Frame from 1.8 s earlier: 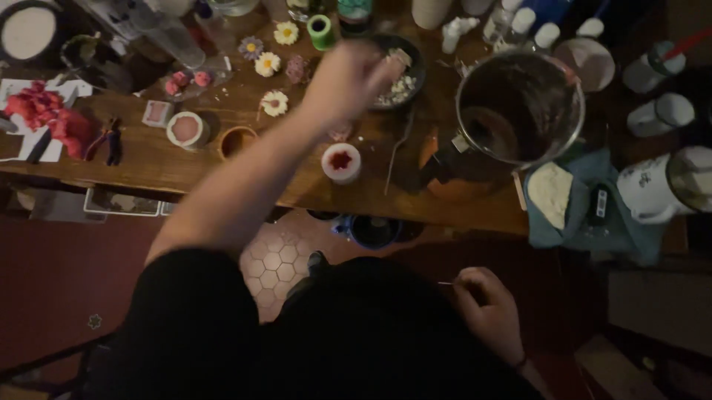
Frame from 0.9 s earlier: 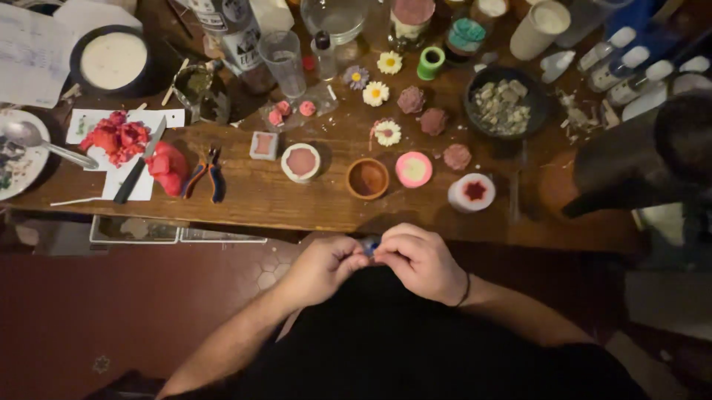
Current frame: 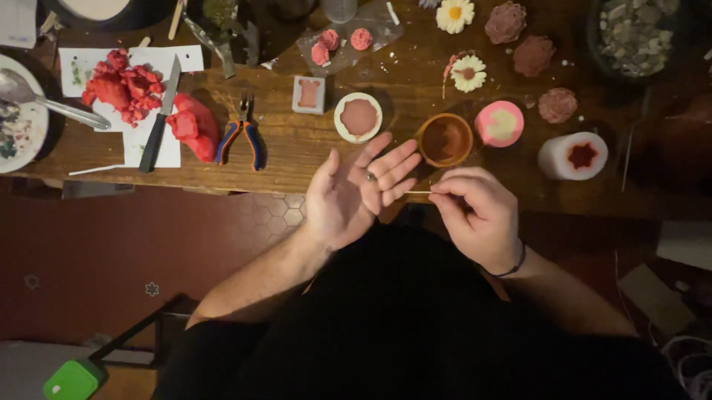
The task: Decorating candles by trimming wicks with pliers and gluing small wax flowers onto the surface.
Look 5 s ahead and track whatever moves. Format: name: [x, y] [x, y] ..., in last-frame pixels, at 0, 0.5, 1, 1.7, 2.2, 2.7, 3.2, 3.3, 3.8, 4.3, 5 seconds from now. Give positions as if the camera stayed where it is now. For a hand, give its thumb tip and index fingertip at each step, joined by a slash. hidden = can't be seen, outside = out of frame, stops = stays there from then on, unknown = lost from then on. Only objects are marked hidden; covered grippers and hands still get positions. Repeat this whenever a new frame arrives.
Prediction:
short white candle wick: [419, 192] [385, 182] [377, 183] [387, 188] [396, 198] [389, 194] [388, 183] [388, 184] [399, 205] [406, 220] [456, 168]
small metal wick tab: [370, 177] [368, 185] hidden hidden [387, 177] [383, 179] [390, 195] [389, 198] [393, 213] [399, 227] hidden
left hand: [333, 155]/[392, 133] [311, 158]/[384, 132] [356, 193]/[383, 155] [390, 198]/[380, 187] [388, 178]/[384, 165] [388, 184]/[387, 169] [385, 201]/[393, 188] [388, 209]/[390, 186] [396, 224]/[398, 213] [400, 235]/[402, 231] [447, 190]/[458, 183]
right hand: [430, 192]/[434, 185] [388, 183]/[391, 178] [382, 189]/[391, 195] [396, 196]/[399, 200] [399, 203]/[405, 210] [397, 200]/[401, 206] [392, 197]/[402, 196] [393, 200]/[412, 189] [409, 196]/[398, 191] [413, 211]/[403, 211] [465, 209]/[459, 200]

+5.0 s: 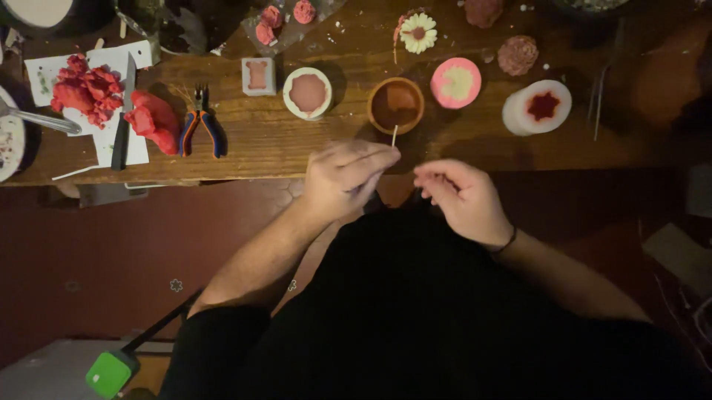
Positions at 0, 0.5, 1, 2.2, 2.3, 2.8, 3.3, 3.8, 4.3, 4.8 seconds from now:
short white candle wick: [394, 137] [421, 171] [397, 105] [396, 113] [389, 127] [357, 198] [194, 184] [108, 176] [104, 172] [92, 157]
blue and orange pliers: [200, 122] [200, 122] [200, 122] [200, 122] [200, 122] [200, 122] [200, 122] [200, 122] [245, 118] [224, 139]
left hand: [388, 160]/[398, 152] [416, 186]/[421, 188] [363, 150]/[360, 139] [370, 144]/[363, 132] [386, 150]/[378, 136] [359, 220]/[360, 218] [164, 212]/[177, 206] [106, 197]/[117, 188] [115, 200]/[116, 187] [105, 185]/[104, 173]
right hand: [424, 179]/[418, 171] [428, 156]/[419, 155] [399, 94]/[399, 94] [400, 107]/[396, 99] [401, 117]/[398, 113] [362, 181]/[361, 184] [217, 164]/[214, 164] [176, 149]/[171, 150] [257, 132]/[251, 110] [219, 133]/[217, 143]

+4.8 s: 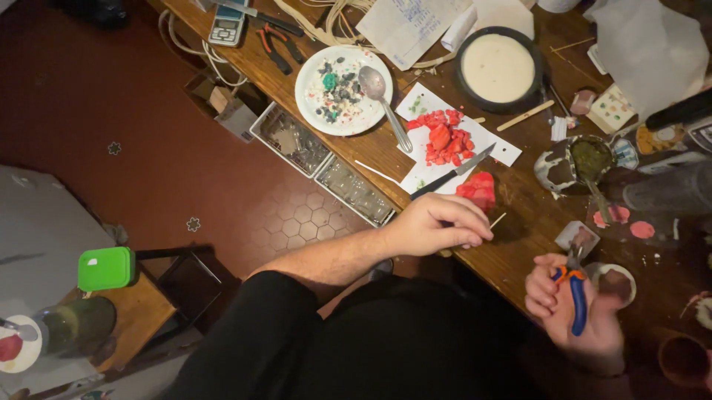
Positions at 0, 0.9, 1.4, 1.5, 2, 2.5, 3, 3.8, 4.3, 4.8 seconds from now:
short white candle wick: [497, 221] [531, 231] [599, 312] [613, 330] outside outside outside [673, 293] [665, 288] [676, 296]
small metal wick tab: hidden [518, 243] [583, 317] hidden hidden hidden hidden [650, 301] [640, 296] [649, 310]
blue and orange pliers: [572, 278] [546, 271] [633, 316] [658, 333] outside outside outside [643, 327] [616, 315] [616, 319]
left hand: [480, 242]/[490, 235] [513, 246]/[515, 239] [584, 329]/[573, 321] [602, 344]/[592, 335] outside outside outside/[700, 348] [655, 304]/[637, 296] [643, 304]/[630, 293] [652, 310]/[650, 305]
right hand: [585, 278]/[537, 262] [539, 281]/[541, 250] [602, 311]/[621, 294] [633, 331]/[653, 314] outside outside outside [630, 325]/[650, 304] [607, 318]/[620, 302] [612, 328]/[620, 323]

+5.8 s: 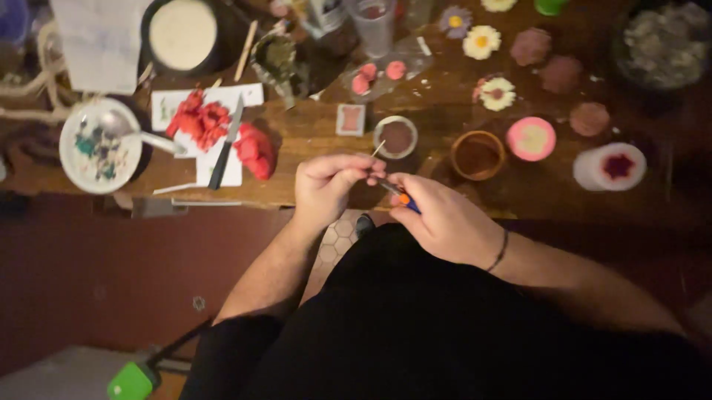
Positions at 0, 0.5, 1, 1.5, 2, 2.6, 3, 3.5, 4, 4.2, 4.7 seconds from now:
short white candle wick: [378, 149] [326, 153] [309, 180] [307, 204] [384, 218] [508, 233] [473, 206] [435, 177] [404, 183] [402, 175] [396, 152]
small metal wick tab: [370, 170] [314, 166] hidden hidden hidden hidden hidden hidden hidden hidden hidden
blue and orange pliers: [403, 198] [348, 199] [318, 174] stops
small glue bottle with black nozzle: hidden hidden hidden hidden [459, 51] [459, 51] [459, 51] [459, 51] [462, 58] [429, 81] [396, 204]
left hand: [365, 172]/[372, 164] [314, 174]/[318, 157] [295, 187]/[306, 179] [296, 207]/[298, 214] [361, 224]/[368, 225] [488, 243]/[495, 239] [449, 200]/[452, 190] [442, 199]/[447, 192] [404, 206]/[409, 203] [378, 192]/[385, 191] [386, 172]/[388, 173]
right hand: [385, 216]/[389, 192] [352, 216]/[340, 184] [307, 187]/[306, 160] [315, 188]/[313, 189] [398, 206]/[394, 211] [517, 222]/[519, 217] [520, 227]/[517, 223] [517, 200]/[517, 194] [456, 43]/[478, 18] [457, 63]/[457, 61] [413, 225]/[417, 208]

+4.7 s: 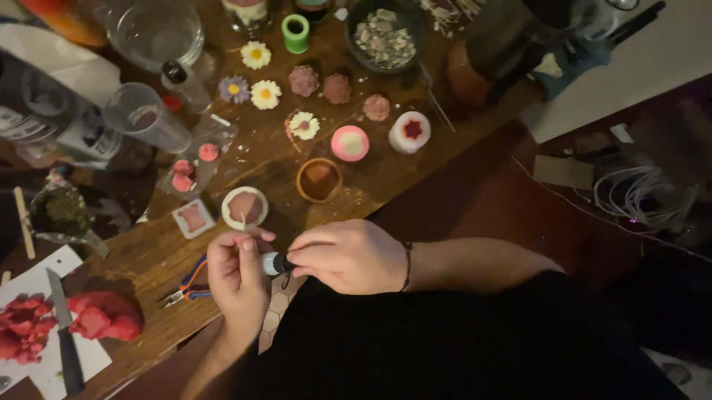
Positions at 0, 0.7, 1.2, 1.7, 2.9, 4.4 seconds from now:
short white candle wick: [244, 221] [401, 153] [378, 186] [355, 217] hidden hidden
small glue bottle with black nozzle: [274, 263] [416, 197] [472, 194] [441, 151] [266, 72] [291, 54]
left hand: [246, 243]/[250, 242] [404, 176]/[401, 174] [470, 189]/[467, 189] [374, 227]/[372, 220] [275, 127]/[236, 103] [262, 133]/[256, 115]
right hand: [294, 272]/[289, 257] [482, 232]/[473, 222] [480, 210]/[465, 178] [440, 174]/[439, 138] [265, 68]/[267, 45] [312, 33]/[278, 27]

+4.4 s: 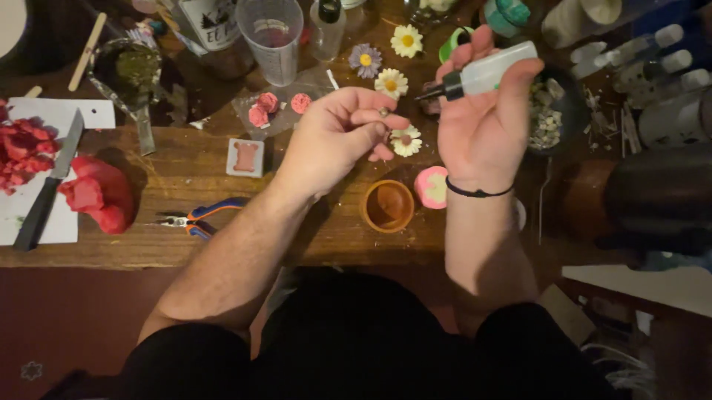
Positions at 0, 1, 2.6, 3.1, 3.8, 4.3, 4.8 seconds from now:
small metal wick tab: [384, 111] [393, 107] [402, 114] [404, 117] [397, 109] [393, 110] [392, 112]
small glue bottle with black nozzle: [485, 73] [499, 61] hidden hidden [436, 79] [444, 77] [446, 79]
left hand: [387, 126]/[396, 105] [397, 118]/[391, 109] [404, 122]/[398, 117] [406, 123]/[402, 121] [396, 118]/[393, 114] stops
right hand: [533, 70]/[493, 38] [559, 67]/[518, 32] unknown

